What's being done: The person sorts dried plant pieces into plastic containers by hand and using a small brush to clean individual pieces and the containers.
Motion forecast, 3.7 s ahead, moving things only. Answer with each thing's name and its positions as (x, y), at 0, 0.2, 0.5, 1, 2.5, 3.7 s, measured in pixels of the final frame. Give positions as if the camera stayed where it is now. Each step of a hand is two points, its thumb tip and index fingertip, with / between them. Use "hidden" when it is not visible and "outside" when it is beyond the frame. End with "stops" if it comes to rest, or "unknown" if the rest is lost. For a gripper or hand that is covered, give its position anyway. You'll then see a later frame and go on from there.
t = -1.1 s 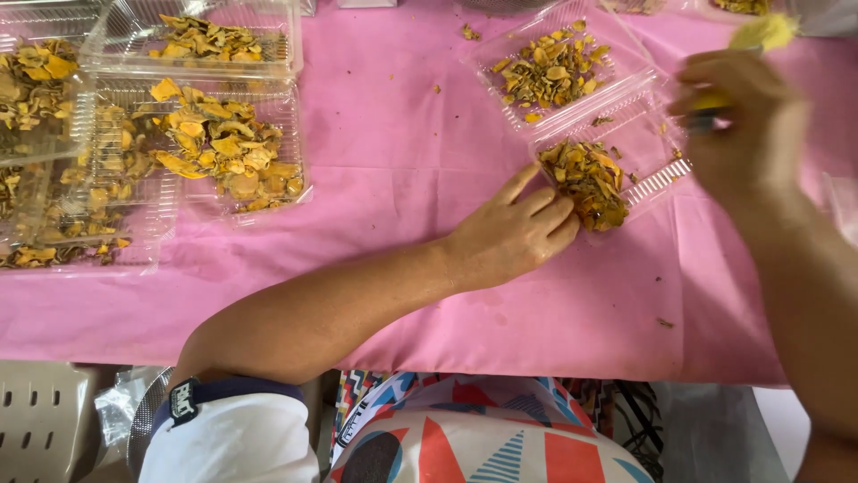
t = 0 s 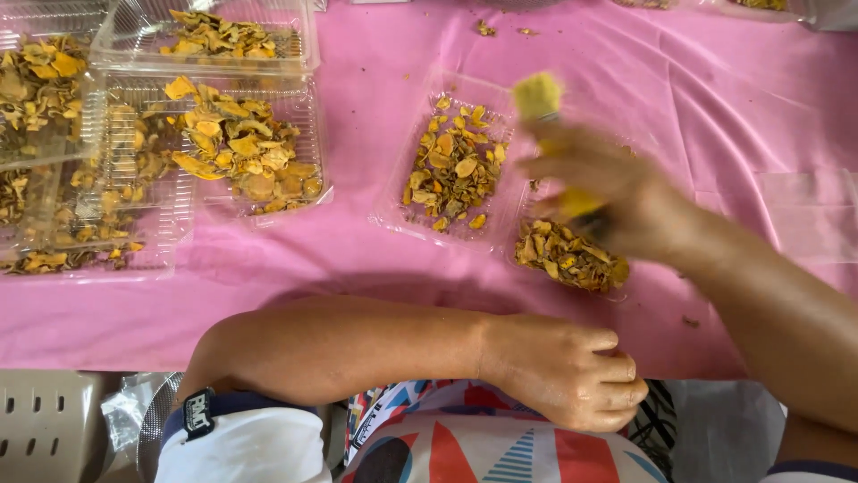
small yellow paintbrush with black-tipped handle: (566, 168) (723, 111) (656, 147) (694, 156) (647, 173) (718, 145)
left hand: (630, 404)/(608, 397) (626, 343)/(635, 342) (609, 313)/(622, 308) (603, 298)/(615, 304) (607, 300)/(612, 306) (604, 281)/(606, 289)
right hand: (561, 203)/(525, 170) (705, 118)/(669, 89) (628, 159)/(625, 145) (671, 161)/(663, 149) (613, 178)/(598, 171) (689, 123)/(673, 135)

